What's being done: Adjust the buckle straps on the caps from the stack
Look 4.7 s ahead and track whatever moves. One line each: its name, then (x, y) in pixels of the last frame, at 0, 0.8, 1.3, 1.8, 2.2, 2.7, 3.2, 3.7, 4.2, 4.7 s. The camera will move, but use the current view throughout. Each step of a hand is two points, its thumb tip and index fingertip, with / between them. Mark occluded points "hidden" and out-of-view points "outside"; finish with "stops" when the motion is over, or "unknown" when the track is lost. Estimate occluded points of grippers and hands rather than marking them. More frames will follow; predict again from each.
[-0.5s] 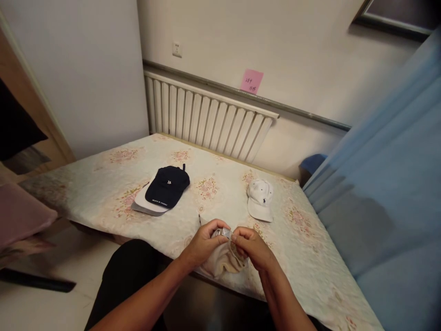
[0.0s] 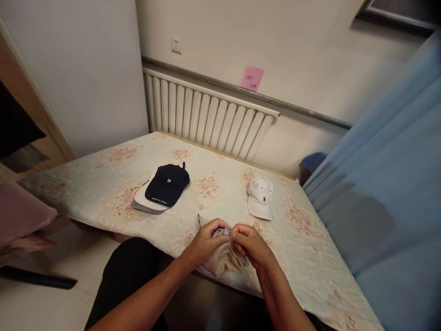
left hand: (229, 237)/(230, 229) (226, 236)/(228, 228) (230, 242)/(230, 233) (227, 247)/(227, 236) (227, 244)/(228, 238) (228, 243)/(220, 246) (227, 245)/(220, 245) (227, 248)/(221, 247) stops
right hand: (230, 232)/(234, 241) (234, 233)/(236, 239) (232, 234)/(234, 242) (229, 248)/(229, 238) (229, 249)/(229, 244) (233, 251)/(231, 245) (234, 252)/(232, 245) (232, 248)/(235, 248) stops

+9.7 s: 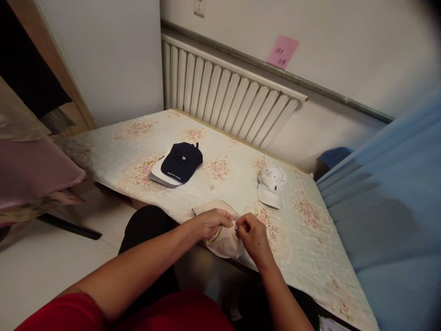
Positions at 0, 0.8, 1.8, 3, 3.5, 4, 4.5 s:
right hand: (242, 225)/(239, 227) (241, 229)/(237, 225) (239, 225)/(237, 226) (238, 221)/(235, 223) (237, 222)/(237, 217) (234, 226)/(234, 225) (239, 230)/(237, 227)

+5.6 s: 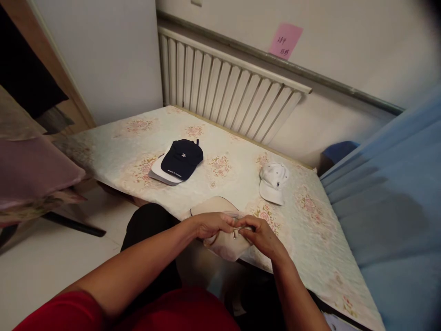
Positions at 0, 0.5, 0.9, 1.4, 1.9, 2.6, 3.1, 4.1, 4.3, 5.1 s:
left hand: (235, 233)/(240, 231) (233, 232)/(240, 233) (235, 230)/(241, 233) (232, 230)/(231, 226) (230, 229)/(229, 225) (229, 229)/(229, 223) (227, 227)/(228, 221) (229, 228)/(228, 224) (227, 228)/(225, 222) (229, 226)/(228, 219)

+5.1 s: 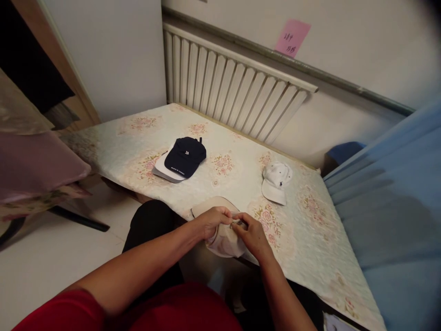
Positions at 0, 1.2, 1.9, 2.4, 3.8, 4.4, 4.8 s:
beige baseball cap: (223, 231) (222, 231) (223, 230) (237, 218) (256, 210) stops
left hand: (232, 224)/(230, 217) (230, 222)/(228, 218) (234, 230)/(239, 227) (248, 206)/(249, 206) (239, 204)/(240, 205) (236, 210)/(235, 208) (236, 211)/(234, 207)
right hand: (236, 224)/(234, 220) (237, 227)/(232, 225) (242, 220)/(240, 214) (213, 277)/(206, 269) (248, 210)/(253, 206) (243, 215)/(249, 215) (239, 213)/(240, 210)

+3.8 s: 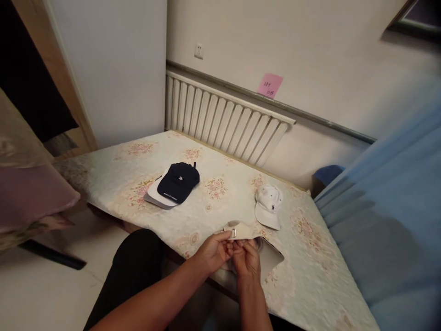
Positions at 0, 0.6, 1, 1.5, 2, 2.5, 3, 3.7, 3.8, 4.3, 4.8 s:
beige baseball cap: (249, 239) (249, 241) (249, 242) (247, 241) (246, 241) (246, 241) (245, 242) (245, 242) (245, 242) (248, 239) (250, 222)
left hand: (232, 233)/(233, 233) (229, 239)/(228, 237) (229, 240)/(227, 235) (232, 244)/(230, 240) (231, 246)/(230, 238) (230, 244)/(229, 236) (228, 244)/(226, 236) (225, 239)/(222, 237) (224, 239)/(221, 238) (230, 253)/(232, 251) (215, 211)/(224, 209)
right hand: (241, 239)/(246, 234) (236, 245)/(242, 245) (232, 243)/(234, 239) (231, 246)/(232, 237) (232, 248)/(235, 239) (235, 255)/(236, 239) (231, 247)/(234, 242) (233, 243)/(235, 242) (234, 243)/(235, 240) (240, 238)/(244, 244) (260, 230)/(263, 222)

